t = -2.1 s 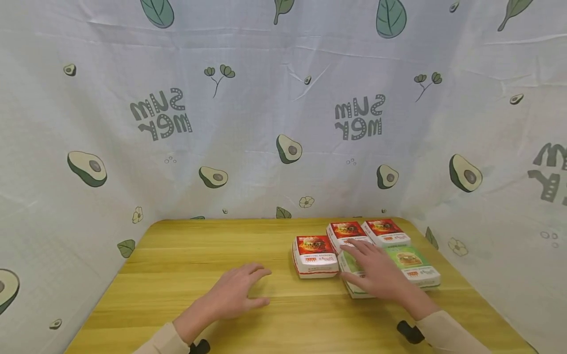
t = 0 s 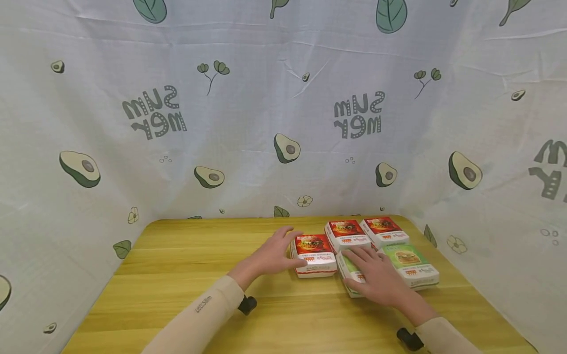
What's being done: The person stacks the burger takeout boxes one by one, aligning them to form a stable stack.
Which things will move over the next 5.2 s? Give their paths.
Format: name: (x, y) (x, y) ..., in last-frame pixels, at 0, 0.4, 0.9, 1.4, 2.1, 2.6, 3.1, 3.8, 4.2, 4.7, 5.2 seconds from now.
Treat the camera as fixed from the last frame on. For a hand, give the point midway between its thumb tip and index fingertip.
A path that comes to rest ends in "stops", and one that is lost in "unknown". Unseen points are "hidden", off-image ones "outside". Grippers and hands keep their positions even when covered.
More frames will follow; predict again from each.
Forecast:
red and white burger box: (314, 255) (313, 255) (315, 258) (317, 259) (309, 259) (300, 258) (292, 256) (280, 257) (274, 258) stops
left hand: (316, 248) (322, 250) (327, 256) (330, 259) (322, 259) (313, 258) (304, 258) (292, 257) (285, 257) (280, 259) (279, 259)

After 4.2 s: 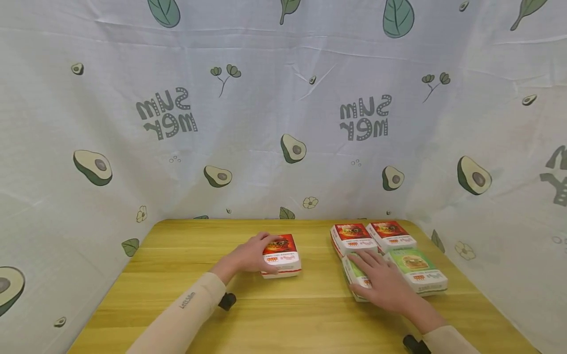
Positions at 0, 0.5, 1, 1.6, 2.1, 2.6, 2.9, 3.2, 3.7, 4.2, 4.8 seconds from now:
green and white burger box: (370, 275) (370, 275) (370, 275) (371, 274) (370, 275) (366, 274) (360, 272) (351, 271) (340, 262) (329, 254) (316, 247)
right hand: (359, 272) (359, 271) (360, 274) (366, 279) (365, 280) (360, 279) (357, 277) (348, 276) (339, 266) (329, 259) (316, 252)

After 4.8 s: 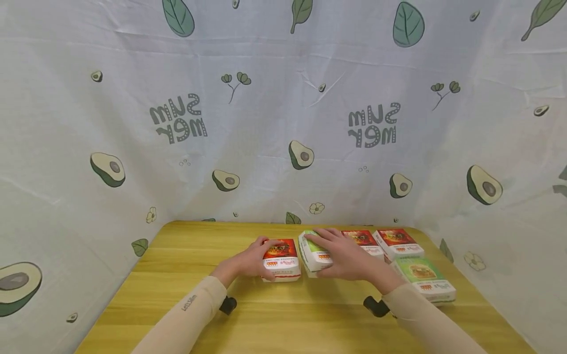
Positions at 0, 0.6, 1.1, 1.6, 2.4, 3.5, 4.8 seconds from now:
green and white burger box: (321, 253) (311, 248) (306, 246) (305, 245) (301, 244) (296, 245) (288, 244)
right hand: (321, 257) (310, 252) (306, 249) (305, 248) (303, 247) (302, 245) (293, 246)

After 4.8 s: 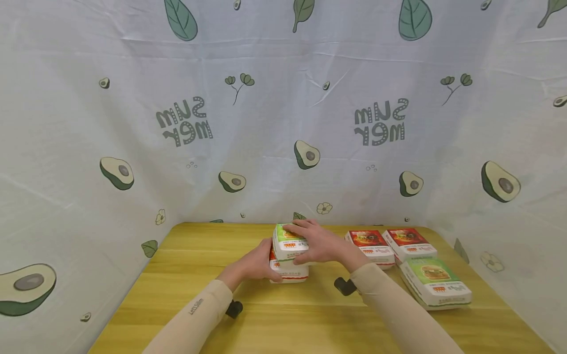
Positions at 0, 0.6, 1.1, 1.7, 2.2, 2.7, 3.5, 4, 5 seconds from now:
left hand: (294, 262) (297, 262) (295, 259) (294, 258) (292, 260) (292, 259) (292, 258) (283, 247) (290, 246)

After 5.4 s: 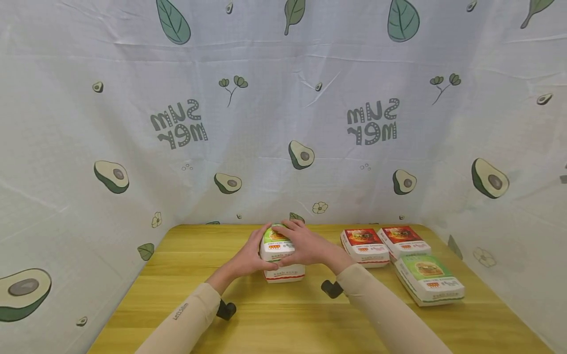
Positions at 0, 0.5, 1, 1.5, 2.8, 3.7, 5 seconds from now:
right hand: (285, 247) (296, 245) (311, 245) (329, 250) (378, 261) (400, 267) (421, 280)

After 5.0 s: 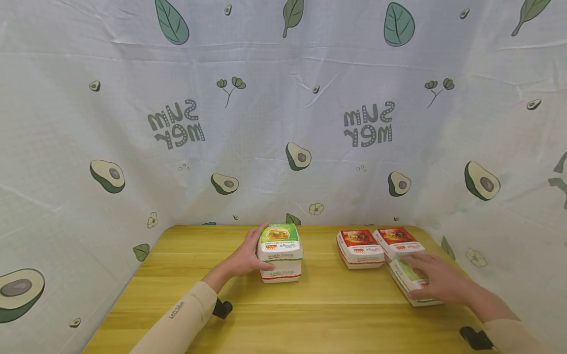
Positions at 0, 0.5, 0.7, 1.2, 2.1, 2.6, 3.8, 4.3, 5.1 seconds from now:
green and white burger box: (422, 278) (422, 279) (423, 282) (422, 283) (423, 283) (420, 282) (411, 273) (404, 270) (389, 261)
right hand: (416, 280) (419, 283) (420, 284) (420, 284) (420, 285) (418, 283) (410, 275) (404, 272) (391, 264)

